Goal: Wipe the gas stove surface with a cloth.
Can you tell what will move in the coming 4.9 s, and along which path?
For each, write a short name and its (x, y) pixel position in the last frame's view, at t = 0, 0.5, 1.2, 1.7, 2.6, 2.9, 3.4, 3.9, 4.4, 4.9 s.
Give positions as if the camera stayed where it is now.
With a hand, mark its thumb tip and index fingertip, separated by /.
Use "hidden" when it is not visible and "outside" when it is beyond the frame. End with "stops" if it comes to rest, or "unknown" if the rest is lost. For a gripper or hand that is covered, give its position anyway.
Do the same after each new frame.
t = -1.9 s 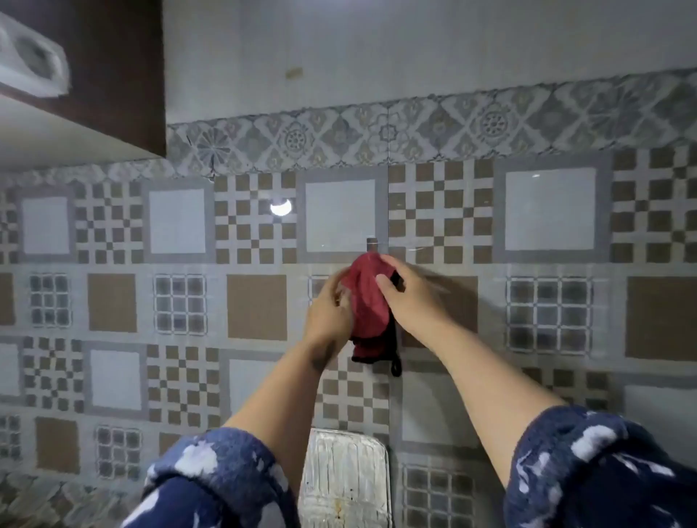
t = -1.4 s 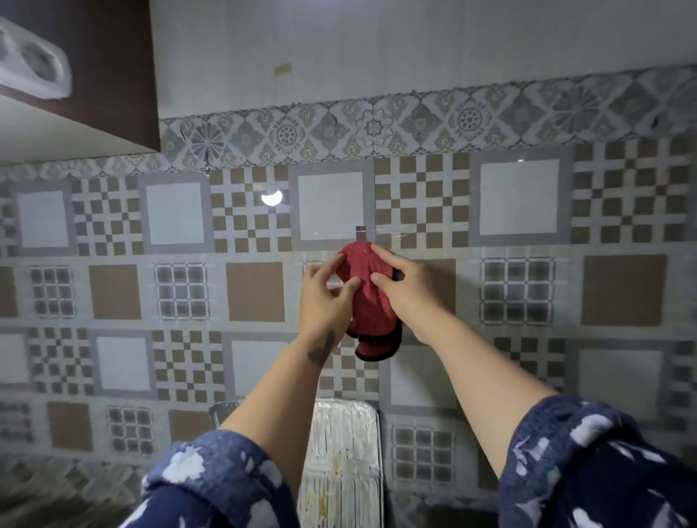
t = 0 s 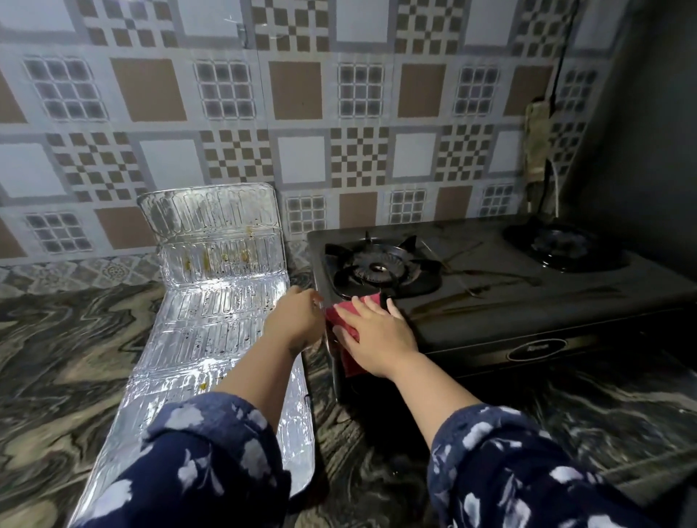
red cloth with black trim: (353, 327) (431, 312) (541, 292) (617, 287) (582, 294) (537, 290) (491, 254) (465, 227) (485, 217) (535, 213)
left hand: (319, 308)/(324, 299) (384, 280)/(396, 280) (487, 264)/(497, 265) (540, 249)/(548, 250) (516, 250)/(525, 251) (487, 249)/(495, 249) (457, 232)/(464, 231) (446, 224)/(450, 221) (444, 219)/(448, 218) (448, 214)/(453, 211)
right hand: (336, 326)/(335, 301) (414, 309)/(416, 289) (528, 285)/(528, 269) (612, 275)/(618, 264) (575, 282)/(580, 268) (523, 283)/(525, 264) (482, 251)/(476, 239) (458, 222)/(455, 214) (466, 224)/(482, 209) (499, 216)/(530, 206)

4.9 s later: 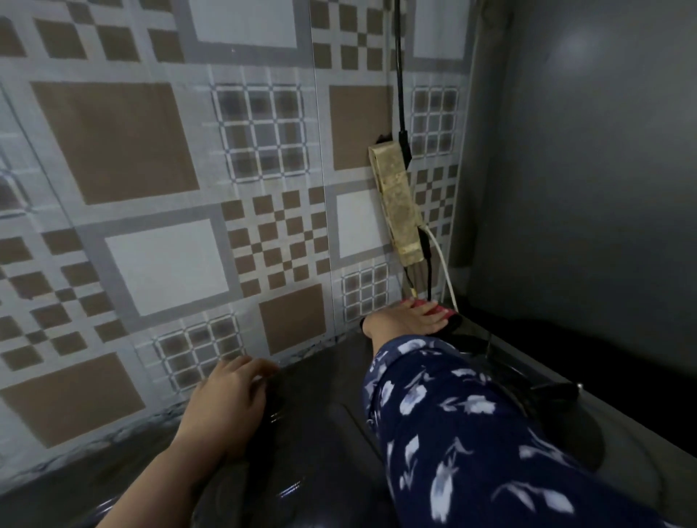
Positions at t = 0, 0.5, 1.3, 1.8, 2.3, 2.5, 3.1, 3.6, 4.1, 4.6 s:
red cloth with black trim: (425, 310) (385, 327) outside outside (221, 434) (185, 436) outside (130, 481) outside outside
left hand: (267, 376)/(280, 360) (254, 373)/(264, 361) outside outside (15, 515)/(40, 479) outside outside outside outside unknown
right hand: (373, 323)/(415, 298) (330, 332)/(374, 314) outside outside (186, 470)/(193, 407) (152, 467)/(132, 437) outside (71, 504)/(72, 498) outside outside

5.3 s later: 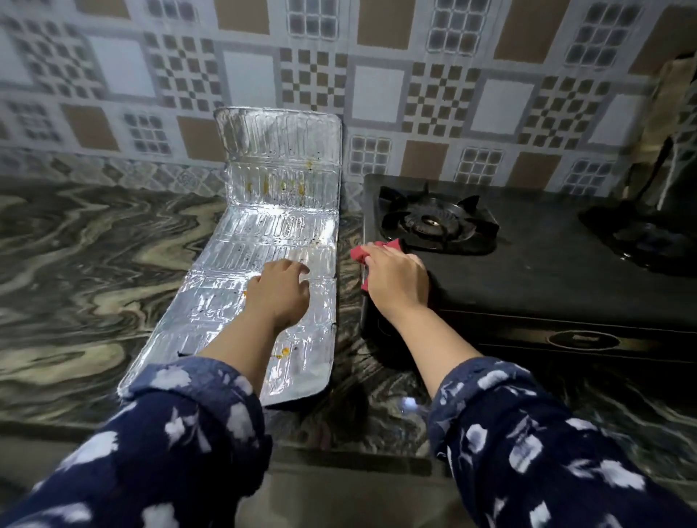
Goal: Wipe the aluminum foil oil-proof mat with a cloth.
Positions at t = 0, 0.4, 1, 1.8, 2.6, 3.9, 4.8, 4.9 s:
red cloth with black trim: (376, 259) (280, 332) (257, 364) (275, 274) (189, 324) (221, 280) (214, 291) (221, 279)
folding aluminum foil mat: (265, 253) (267, 257) (281, 252) (282, 263) (287, 254) (303, 278) (309, 302) (304, 299)
left hand: (306, 278)/(306, 265) (230, 363)/(210, 342) (182, 353)/(139, 349) (186, 350)/(144, 345) (161, 360)/(142, 339) (190, 329)/(168, 305) (207, 314)/(186, 295) (211, 314)/(187, 294)
right hand: (370, 256)/(360, 244) (273, 357)/(262, 342) (256, 387)/(230, 372) (264, 278)/(261, 264) (178, 333)/(166, 317) (208, 284)/(203, 270) (206, 295)/(199, 279) (211, 281)/(207, 266)

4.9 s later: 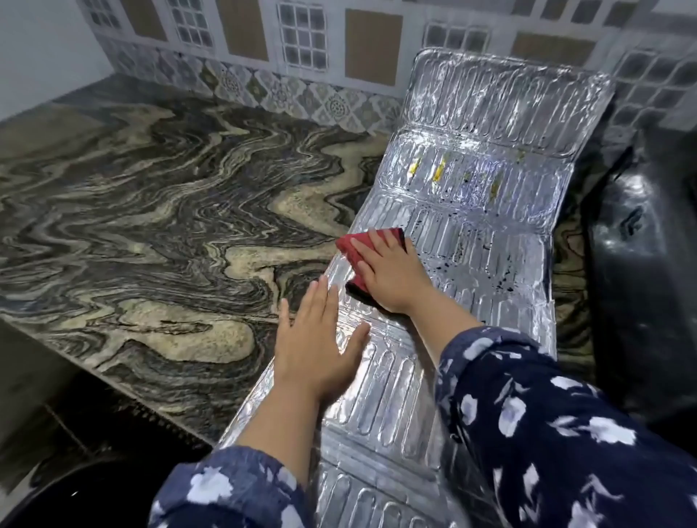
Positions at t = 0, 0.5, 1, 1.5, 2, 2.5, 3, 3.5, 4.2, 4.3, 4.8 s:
red cloth with black trim: (370, 257) (383, 232) (356, 320) (426, 327) (476, 299) (462, 273) (395, 331) (373, 248) (365, 245) (365, 244) (383, 190)
folding aluminum foil mat: (446, 288) (433, 288) (412, 346) (399, 383) (408, 367) (392, 378) (350, 388) (352, 372) (360, 366) (361, 364) (380, 307)
left hand: (363, 319)/(332, 276) (366, 322)/(331, 274) (334, 370)/(301, 311) (329, 365)/(301, 312) (383, 314)/(346, 275) (354, 325)/(323, 281) (306, 323)/(285, 284) (306, 308)/(284, 273) (300, 303)/(281, 270) (307, 288)/(287, 252) (356, 238)/(322, 212)
right hand: (360, 259)/(354, 235) (370, 232)/(368, 212) (342, 330)/(335, 295) (408, 330)/(406, 296) (455, 301)/(456, 270) (438, 275)/(440, 245) (380, 339)/(367, 303) (360, 252)/(347, 233) (352, 249)/(336, 230) (354, 246)/(338, 226) (375, 188)/(367, 172)

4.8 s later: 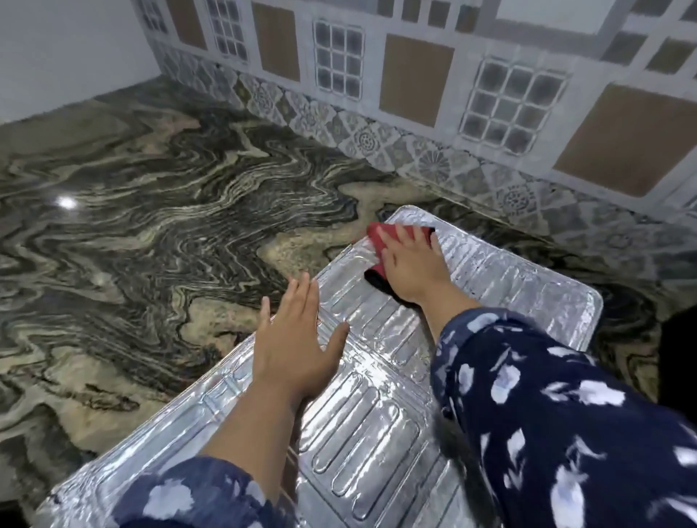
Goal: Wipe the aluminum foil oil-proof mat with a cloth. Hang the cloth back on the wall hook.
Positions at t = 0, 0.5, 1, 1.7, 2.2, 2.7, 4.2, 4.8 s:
red cloth with black trim: (396, 250) (387, 313) (477, 264) (523, 333) (463, 316) (461, 389) outside outside
folding aluminum foil mat: (359, 408) (370, 421) (373, 415) (370, 415) (366, 419) (356, 430) stops
left hand: (342, 318)/(312, 273) (338, 314)/(312, 273) (342, 317)/(314, 274) (341, 317)/(312, 276) (340, 316)/(313, 276) (418, 337)/(416, 307) unknown
right hand: (386, 248)/(382, 225) (371, 316)/(364, 285) (463, 265)/(464, 243) (490, 327)/(511, 298) (441, 318)/(443, 284) (496, 366)/(479, 321) unknown

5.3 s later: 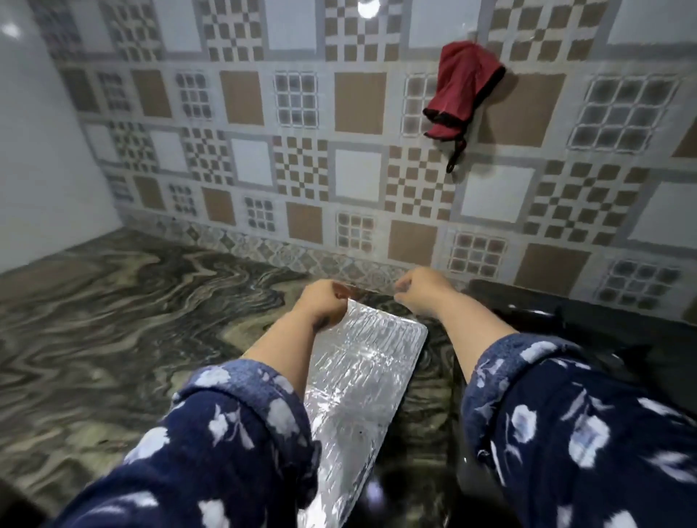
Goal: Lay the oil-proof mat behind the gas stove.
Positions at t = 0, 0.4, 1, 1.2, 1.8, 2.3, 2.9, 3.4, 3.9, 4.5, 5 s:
folding aluminum foil mat: (354, 397) (354, 397) (218, 522) outside outside outside outside (276, 211) (517, 181) (526, 223) (519, 259)
left hand: (342, 300)/(353, 295) (175, 453)/(199, 426) (124, 492)/(124, 458) (117, 491)/(118, 460) outside outside outside (98, 94)/(120, 47) (446, 104)/(466, 64) (489, 166)/(506, 147) (481, 210)/(498, 194)
right hand: (396, 294)/(392, 291) (265, 417)/(257, 407) (169, 437)/(146, 446) (159, 443)/(130, 456) (60, 383)/(36, 392) (106, 314)/(83, 323) (113, 229)/(97, 221) (384, 49)/(390, 27) outside (652, 156)/(648, 143) (620, 218)/(612, 209)

